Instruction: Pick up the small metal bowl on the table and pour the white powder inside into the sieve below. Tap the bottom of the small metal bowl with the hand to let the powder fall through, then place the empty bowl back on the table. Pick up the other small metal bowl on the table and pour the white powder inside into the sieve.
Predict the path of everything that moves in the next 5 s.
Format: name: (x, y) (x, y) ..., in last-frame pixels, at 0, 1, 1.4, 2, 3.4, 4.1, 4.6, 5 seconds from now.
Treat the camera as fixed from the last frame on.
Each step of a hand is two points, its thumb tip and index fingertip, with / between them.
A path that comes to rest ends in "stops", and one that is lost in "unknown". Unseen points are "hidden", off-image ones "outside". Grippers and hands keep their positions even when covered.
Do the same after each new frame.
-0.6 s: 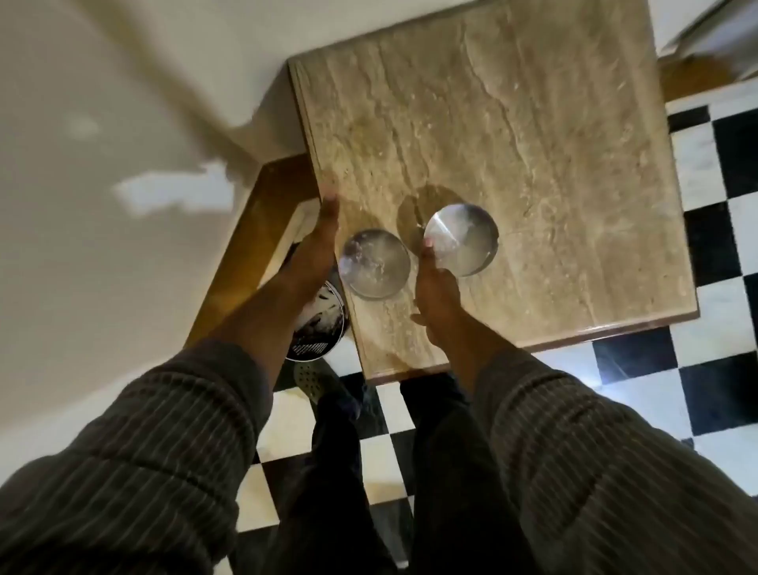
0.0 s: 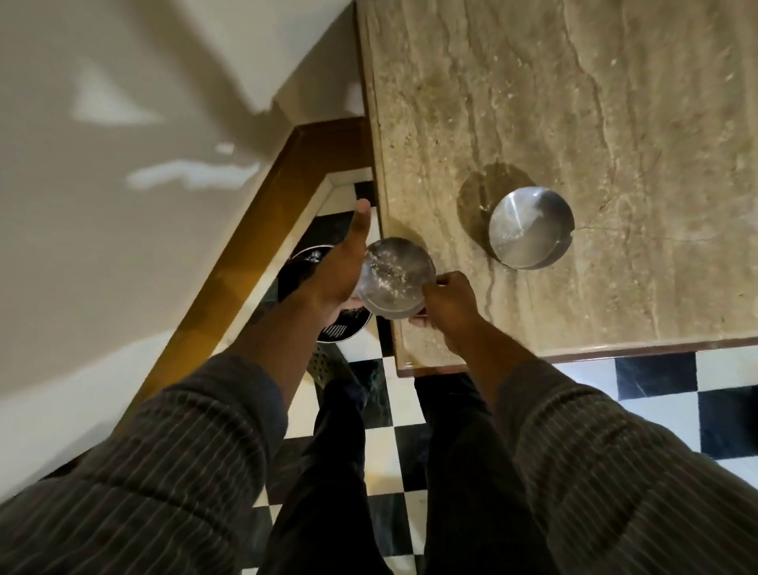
small round steel bowl: (394, 277) (301, 287) (313, 282) (314, 287) (433, 236) (432, 243) stops
small round steel bowl: (532, 228) (532, 228) (532, 228) (532, 228) (532, 228) (527, 232) (438, 205) (308, 260)
left hand: (366, 209)/(388, 242) (313, 308)/(322, 281) (321, 320)/(310, 246) (323, 327)/(305, 255) (438, 174)/(440, 191) (537, 174)/(537, 197) (409, 143)/(426, 161) (265, 213)/(288, 228)
right hand: (418, 287)/(424, 284) (319, 310)/(314, 274) (286, 332)/(306, 252) (336, 359)/(312, 301) (432, 266)/(434, 260) (548, 259)/(550, 246) (469, 222)/(470, 211) (332, 266)/(326, 263)

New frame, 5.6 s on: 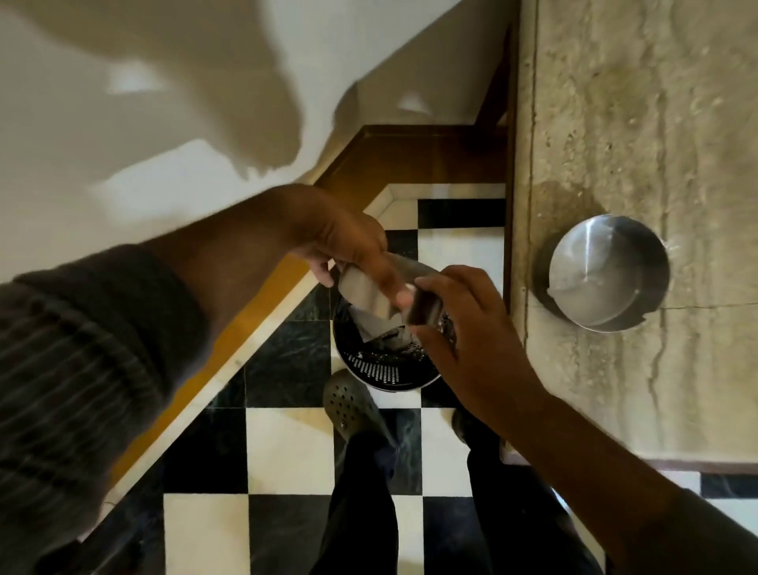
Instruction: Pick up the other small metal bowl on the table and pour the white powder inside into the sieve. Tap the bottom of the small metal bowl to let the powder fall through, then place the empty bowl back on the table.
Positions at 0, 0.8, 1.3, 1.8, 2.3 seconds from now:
small round steel bowl: (388, 292) (405, 319) (400, 328) (403, 284) (646, 230)
left hand: (408, 305)/(400, 285) (403, 369)/(392, 274) (407, 378)/(389, 285) (340, 241)/(369, 260) (550, 154)/(571, 181)
right hand: (411, 327)/(419, 284) (386, 420)/(388, 317) (408, 383)/(381, 326) (444, 297)/(424, 290) (678, 268)/(638, 269)

